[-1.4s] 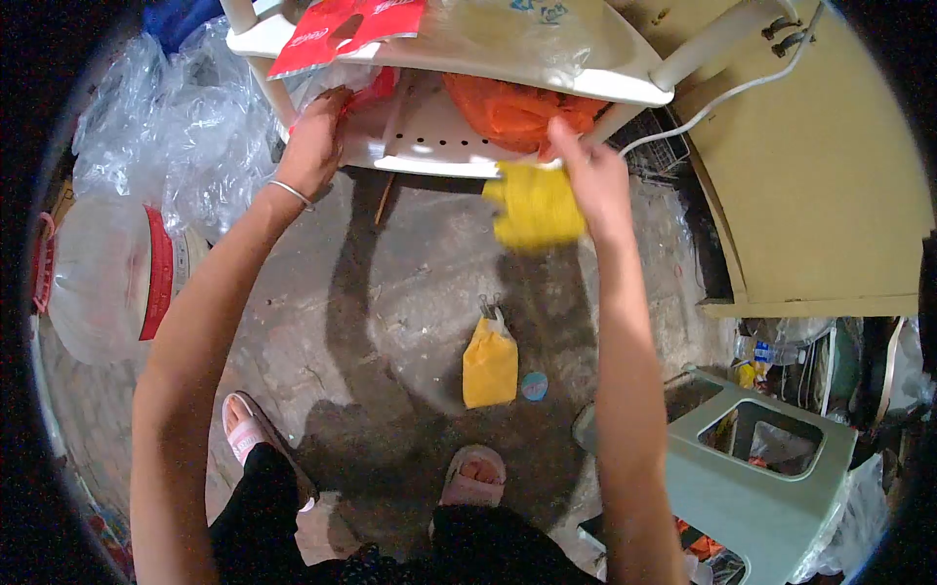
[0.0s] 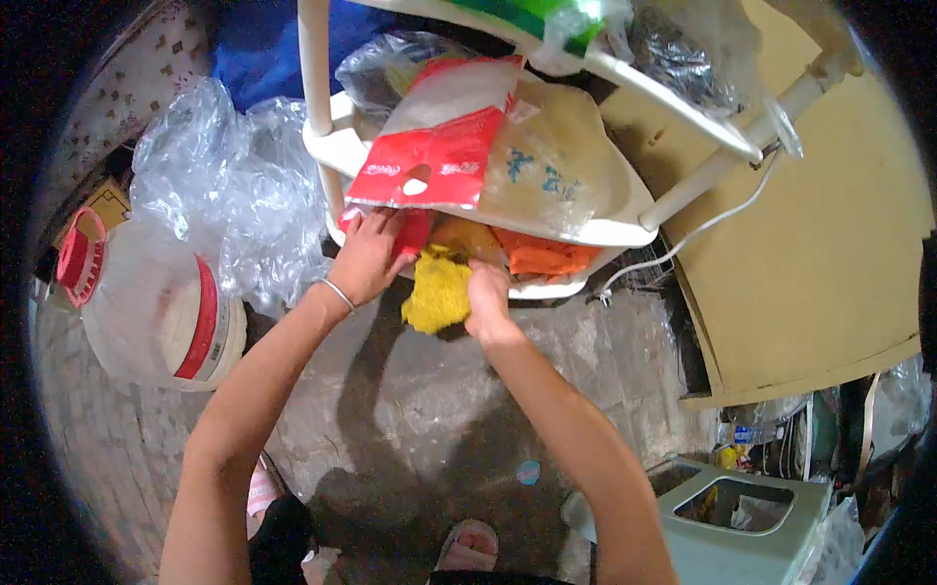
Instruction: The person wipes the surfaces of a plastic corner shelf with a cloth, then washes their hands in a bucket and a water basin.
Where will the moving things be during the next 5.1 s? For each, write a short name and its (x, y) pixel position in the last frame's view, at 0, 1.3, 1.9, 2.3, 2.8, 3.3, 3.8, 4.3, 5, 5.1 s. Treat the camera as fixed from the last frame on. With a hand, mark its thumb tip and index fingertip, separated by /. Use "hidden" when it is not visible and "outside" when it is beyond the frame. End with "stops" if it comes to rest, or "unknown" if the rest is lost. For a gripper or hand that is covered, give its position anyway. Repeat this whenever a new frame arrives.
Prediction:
yellow cleaning cloth: (436, 292) (437, 468) (419, 286) (473, 380) (489, 378) (522, 398) (541, 399) (493, 455) (520, 445) (519, 448)
red and white Coca-Cola bag: (435, 135) (413, 382) (375, 225) (396, 220) (388, 231) stops
clear bag of pale food with blue print: (549, 158) (549, 158) (549, 158) (549, 158) (546, 154) (531, 179) (511, 295) (413, 379) (370, 407) (370, 407)
clear bag of dark food with green label: (388, 70) (388, 70) (388, 70) (388, 70) (388, 70) (388, 70) (388, 70) (388, 70) (388, 70) (443, 79)
left hand: (405, 259)/(403, 215) (339, 429)/(369, 390) (377, 269)/(399, 225) (393, 254)/(405, 213) (527, 206)/(514, 125) (473, 180)/(458, 148) (441, 390)/(422, 251) (386, 367)/(384, 318) (413, 174)/(409, 166) (416, 138)/(428, 109)
right hand: (469, 258)/(460, 254) (424, 380)/(397, 365) (414, 214)/(401, 223) (462, 316)/(442, 318) (488, 313)/(463, 319) (522, 335)/(494, 345) (556, 332)/(545, 311) (460, 403)/(447, 396) (470, 423)/(468, 430) (468, 425)/(465, 432)

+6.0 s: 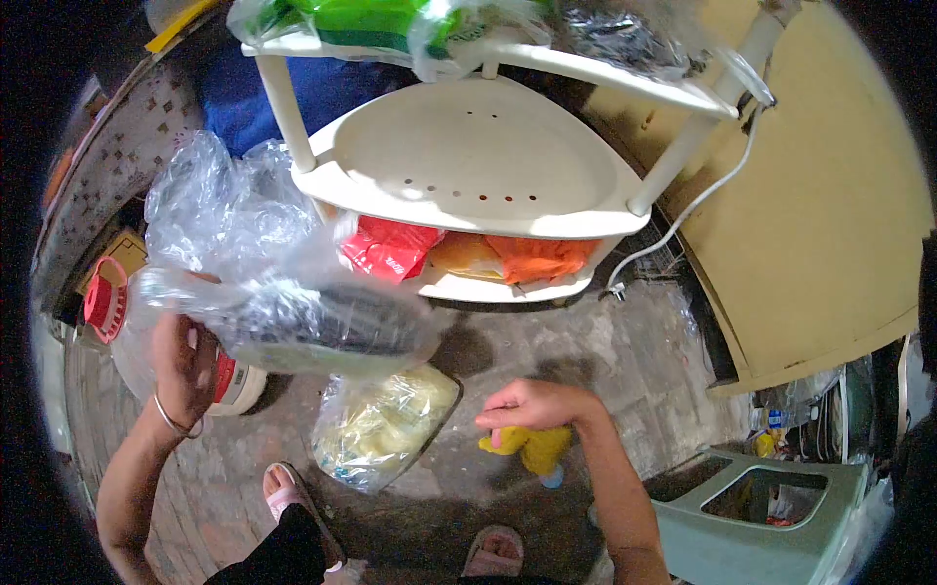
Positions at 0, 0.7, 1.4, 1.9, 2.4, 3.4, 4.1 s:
yellow cleaning cloth: (533, 446) (521, 158) (493, 132) (377, 164) (428, 59) (472, 90) (505, 100)
clear bag of dark food with green label: (310, 319) (340, 377) stops
left hand: (208, 323)/(205, 307) (315, 346)/(310, 330) (324, 168)/(298, 138) (322, 169)/(293, 138) stops
right hand: (483, 426)/(487, 435) (536, 153)/(547, 103) (517, 162)/(493, 147) (427, 169)/(403, 160) (451, 60)/(441, 40) (477, 80)/(471, 69) (494, 79)/(506, 85)

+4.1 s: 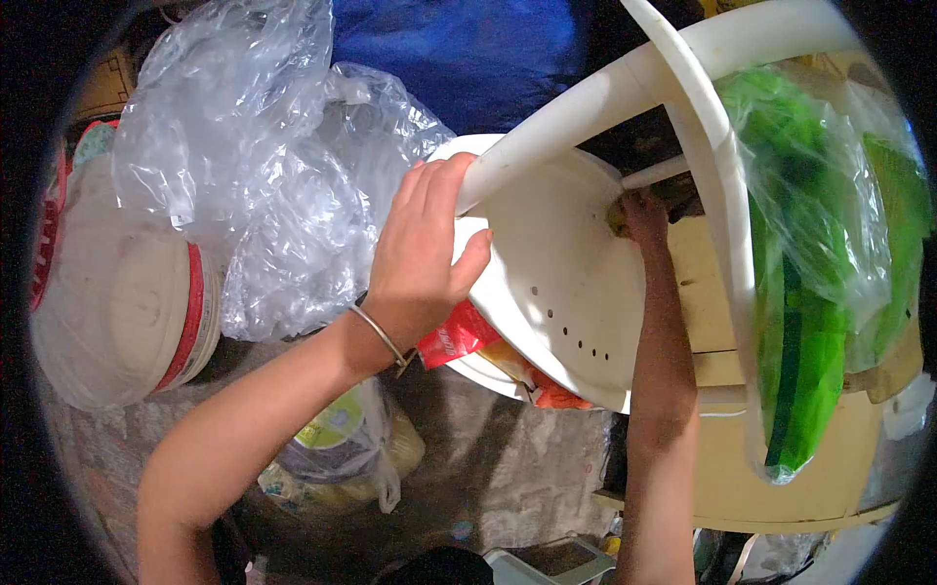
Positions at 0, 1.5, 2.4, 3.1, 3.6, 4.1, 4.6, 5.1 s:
yellow cleaning cloth: (621, 216) (620, 401) (646, 448) (660, 396) (658, 391) (667, 345) (646, 299) (637, 244)
right hand: (630, 194)/(630, 203) (631, 415)/(640, 409) (645, 462)/(651, 446) (655, 416)/(666, 405) (658, 406)/(666, 410) (673, 324)/(682, 292) (652, 323)/(658, 319) (645, 264)/(651, 252)

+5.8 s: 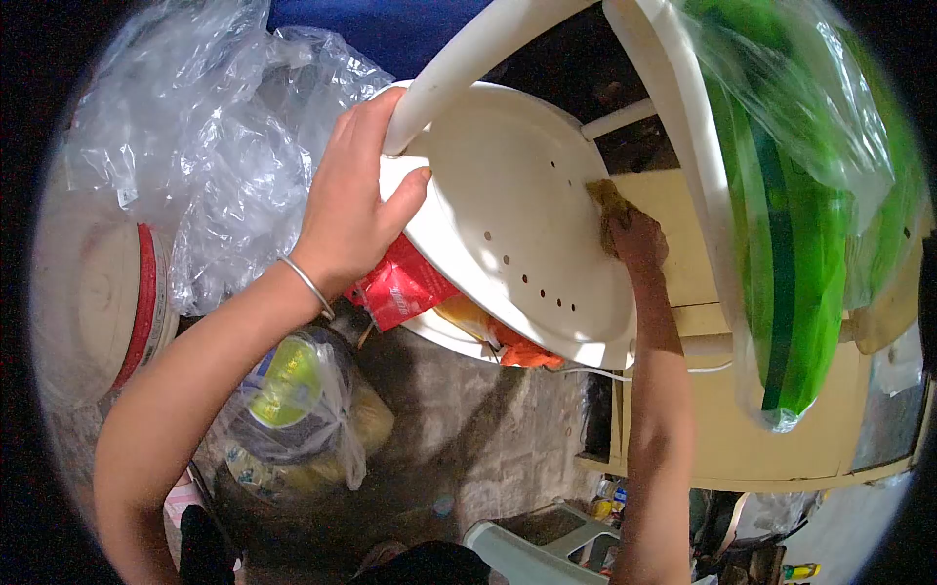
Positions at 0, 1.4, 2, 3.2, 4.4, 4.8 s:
yellow cleaning cloth: (606, 206) (627, 229) (628, 248) (636, 240) (611, 202) (610, 206)
right hand: (615, 223)/(635, 218) (615, 238)/(627, 242) (620, 236)/(625, 248) (628, 234)/(637, 247) (603, 203)/(619, 205) (602, 209)/(613, 200)

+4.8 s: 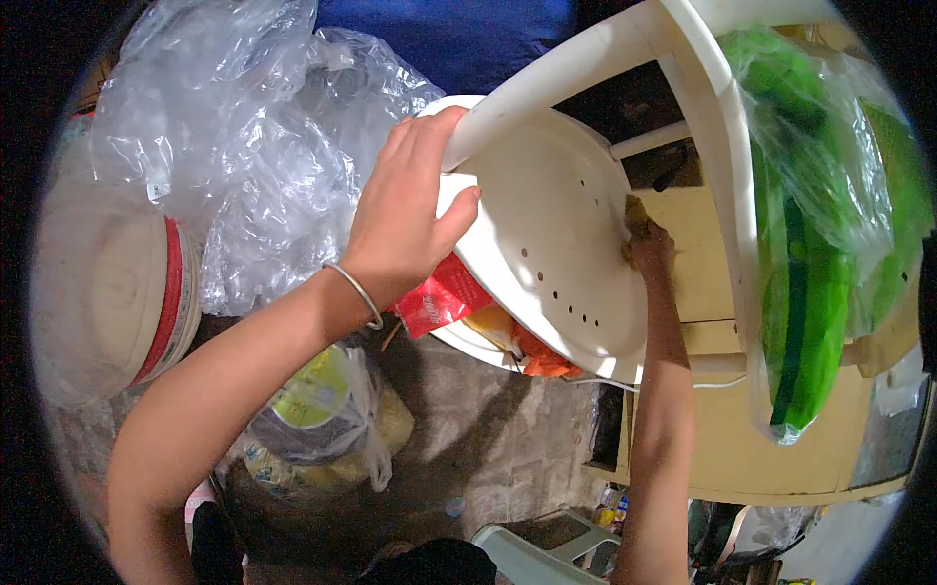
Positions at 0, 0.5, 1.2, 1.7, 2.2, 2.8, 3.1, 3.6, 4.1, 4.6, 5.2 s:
yellow cleaning cloth: (634, 225) (646, 194) (585, 164) (590, 144) (489, 105) (488, 193) (441, 228) (546, 157) (469, 174) (470, 175) (465, 187)
left hand: (468, 189)/(467, 112) (468, 188)/(466, 113) (465, 188)/(463, 111) (465, 189)/(464, 108) (342, 102)/(350, 86) (384, 106)/(395, 86) (406, 123)/(422, 106) (430, 99)/(446, 92) (478, 113)/(486, 108) (486, 112)/(485, 103) (488, 122)/(488, 104)
right hand: (626, 227)/(636, 219) (652, 200)/(650, 197) (577, 144)/(601, 147) (591, 151)/(588, 150) (508, 133)/(500, 105) (516, 237)/(493, 196) (459, 295)/(452, 234) (548, 189)/(561, 163) (480, 155)/(495, 140) (503, 136)/(497, 132) (502, 152)/(488, 145)

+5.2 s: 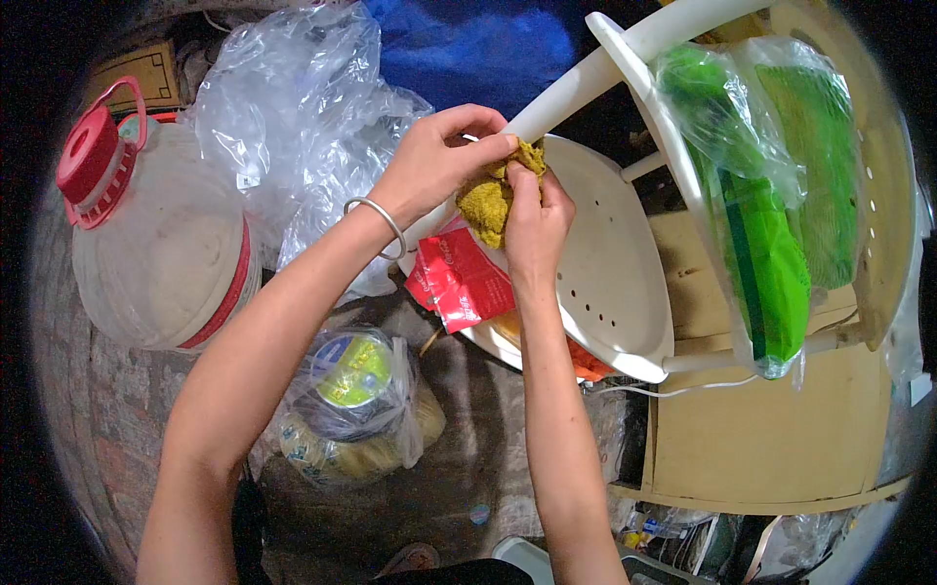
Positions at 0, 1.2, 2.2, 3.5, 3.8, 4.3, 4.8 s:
yellow cleaning cloth: (493, 193) (493, 192) (494, 192) (521, 272) (635, 295) (547, 255) (646, 284)
left hand: (507, 145)/(508, 134) (509, 146)/(508, 134) (510, 146)/(507, 133) (463, 119)/(464, 103) (464, 168)/(446, 144) (472, 187)/(462, 158) (469, 183)/(461, 155)
right hand: (518, 167)/(509, 164) (519, 166)/(510, 164) (520, 168)/(510, 165) (530, 299)/(545, 276) (637, 281)/(654, 269) (558, 284)/(534, 265) (647, 293)/(648, 264)

